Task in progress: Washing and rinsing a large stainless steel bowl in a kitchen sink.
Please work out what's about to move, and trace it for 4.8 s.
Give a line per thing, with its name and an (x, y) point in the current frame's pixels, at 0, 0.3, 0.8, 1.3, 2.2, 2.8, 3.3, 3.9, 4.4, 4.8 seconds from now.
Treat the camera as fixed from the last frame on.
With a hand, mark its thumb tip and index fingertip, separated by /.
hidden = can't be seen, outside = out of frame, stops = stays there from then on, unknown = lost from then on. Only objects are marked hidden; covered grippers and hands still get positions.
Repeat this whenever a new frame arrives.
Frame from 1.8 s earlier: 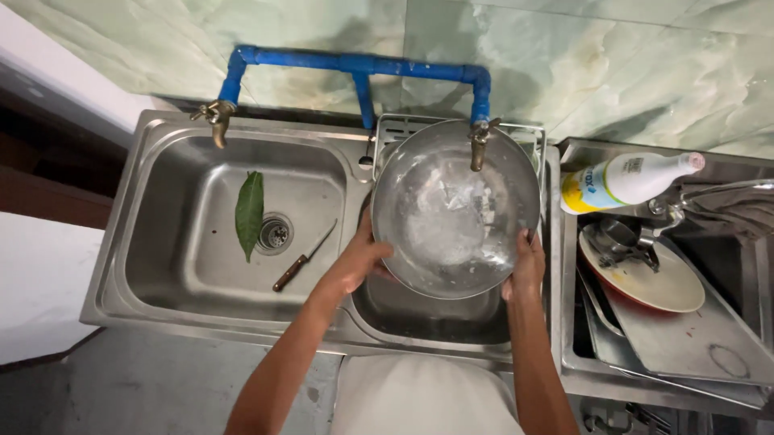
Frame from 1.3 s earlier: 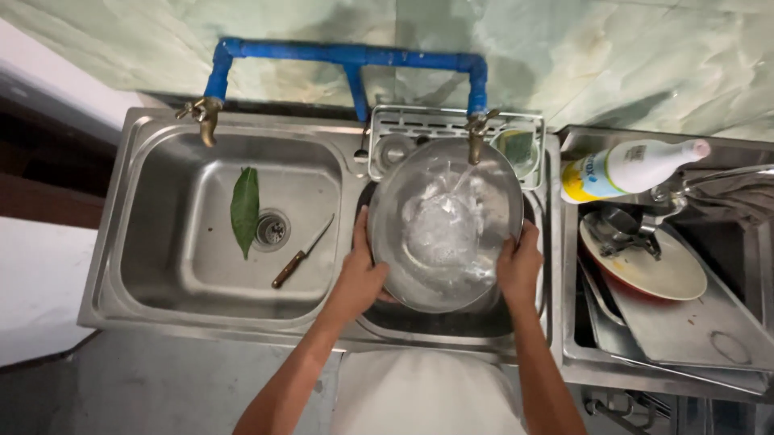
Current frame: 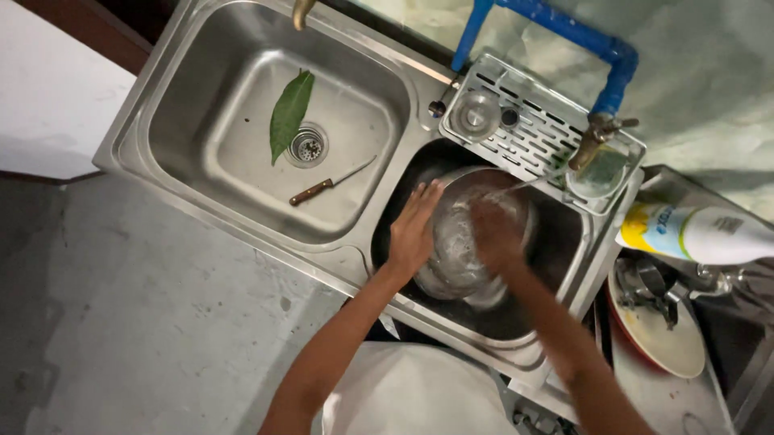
left hand: (422, 215)/(439, 185) (419, 214)/(426, 186) (415, 218)/(430, 188) (414, 214)/(422, 185) (407, 214)/(424, 181) (447, 197)/(466, 156) (472, 202)/(507, 173) (413, 235)/(442, 195) (421, 230)/(443, 196) (422, 234)/(454, 199)
right hand: (477, 232)/(479, 205) (426, 250)/(421, 225) (468, 237)/(465, 207) (431, 288)/(426, 254) (425, 285)/(419, 259) (406, 261)/(396, 245) (514, 221)/(506, 204) (459, 254)/(453, 223) (428, 251)/(438, 222) (440, 239)/(441, 213)

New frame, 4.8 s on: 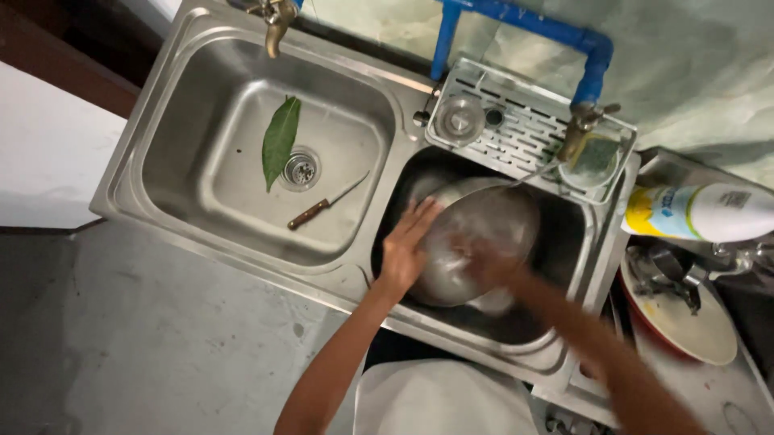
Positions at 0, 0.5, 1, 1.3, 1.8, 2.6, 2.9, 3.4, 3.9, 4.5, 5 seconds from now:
left hand: (410, 243)/(436, 204) (412, 240)/(432, 197) (407, 241)/(423, 202) (405, 236)/(427, 195) (439, 218)/(465, 180) (461, 211)/(488, 184) (444, 220)/(481, 187) (426, 228)/(454, 186) (430, 225)/(468, 182) (444, 207)/(455, 187) (424, 225)/(460, 198)
right hand: (433, 245)/(431, 219) (420, 259)/(418, 228) (402, 261)/(417, 224) (460, 230)/(458, 206) (412, 278)/(406, 265) (411, 288)/(408, 275) (490, 271)/(500, 240) (432, 264)/(438, 232) (492, 234)/(484, 209) (525, 195)/(503, 209) (481, 273)/(476, 246)

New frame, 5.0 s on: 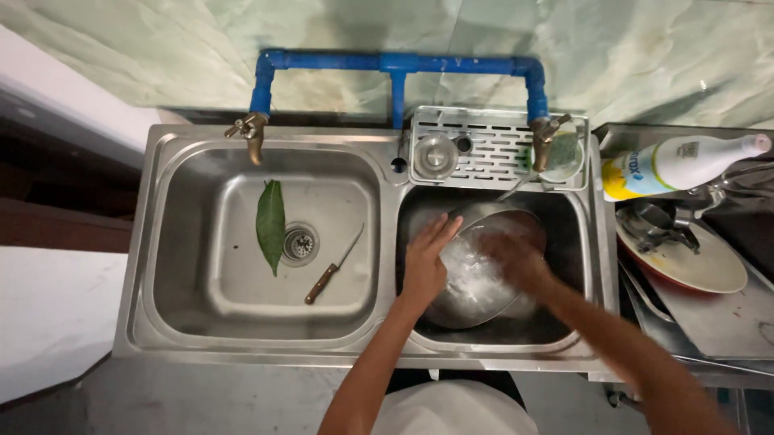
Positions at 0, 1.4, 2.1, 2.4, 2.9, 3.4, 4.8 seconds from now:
left hand: (432, 253)/(458, 220) (415, 251)/(421, 219) (420, 242)/(423, 217) (422, 245)/(429, 218) (429, 245)/(432, 217) (420, 255)/(432, 220) (422, 244)/(432, 214)
right hand: (496, 280)/(483, 256) (468, 302)/(455, 278) (436, 286)/(430, 253) (496, 261)/(484, 225) (417, 289)/(412, 278) (510, 222)/(477, 212) (482, 302)/(474, 271)

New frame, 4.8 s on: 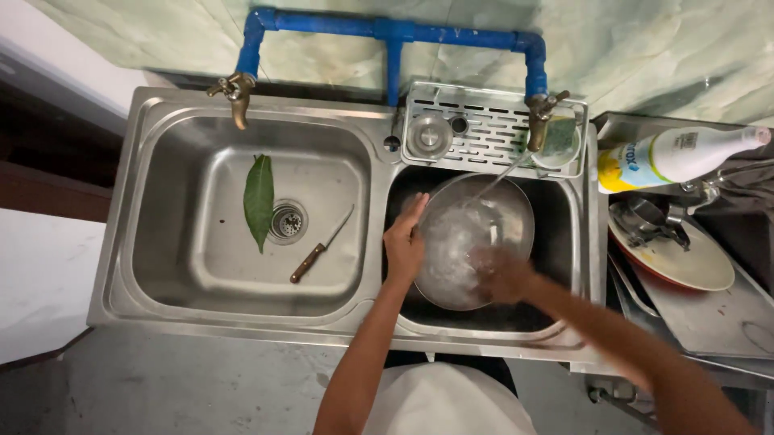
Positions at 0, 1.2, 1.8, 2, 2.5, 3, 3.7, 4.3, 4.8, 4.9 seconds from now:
left hand: (413, 227)/(424, 196) (447, 243)/(473, 226) (447, 244)/(466, 229) (429, 239)/(445, 221) (415, 236)/(425, 208) (414, 235)/(421, 207) (420, 235)/(420, 207) (440, 264)/(425, 200) (434, 262)/(459, 227) (444, 263)/(468, 235)
right hand: (471, 288)/(465, 258) (500, 247)/(495, 225) (442, 268)/(442, 248) (426, 282)/(423, 250) (455, 264)/(451, 237) (492, 239)/(484, 207) (466, 176)/(455, 168) (436, 213)/(431, 212) (489, 263)/(483, 240) (495, 241)/(489, 221)

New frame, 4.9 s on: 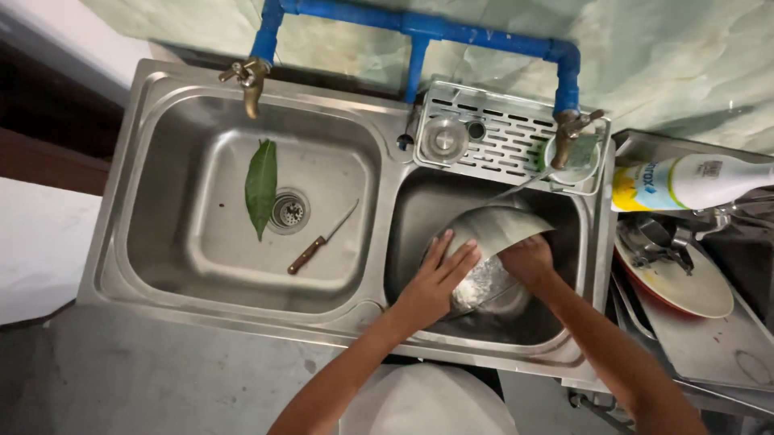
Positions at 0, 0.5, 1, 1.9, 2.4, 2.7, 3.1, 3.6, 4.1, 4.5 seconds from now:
left hand: (446, 277)/(475, 251) (448, 259)/(443, 227) (431, 254)/(433, 222) (422, 263)/(443, 226) (416, 258)/(427, 219) (414, 261)/(424, 220) (421, 240)/(418, 228) (416, 236)/(418, 217) (421, 246)/(427, 219) (418, 245)/(420, 222)
right hand: (496, 252)/(492, 231) (434, 256)/(437, 227) (450, 282)/(438, 256) (472, 257)/(460, 226) (448, 250)/(459, 218) (426, 254)/(433, 223) (447, 279)/(452, 246) (456, 312)/(443, 289) (468, 228)/(437, 213) (522, 245)/(521, 212)

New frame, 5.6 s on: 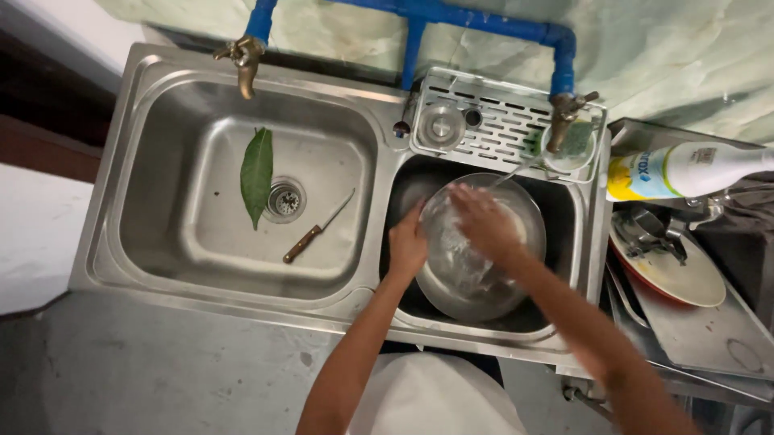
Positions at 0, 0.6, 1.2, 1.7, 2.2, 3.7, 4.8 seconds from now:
large stainless steel bowl: (480, 248) (483, 233) (479, 235) (482, 236) (480, 246) (513, 221) (486, 224)
left hand: (419, 224)/(422, 195) (425, 217)/(430, 190) (420, 221)/(430, 190) (425, 220)/(432, 191) (414, 212)/(414, 206) (502, 180)/(491, 159) (484, 170)/(456, 192)
right hand: (459, 228)/(451, 200) (403, 251)/(423, 219) (457, 235)/(459, 204) (467, 241)/(470, 208) (437, 302)/(439, 291) (561, 165)/(554, 195) (511, 142)/(496, 152)

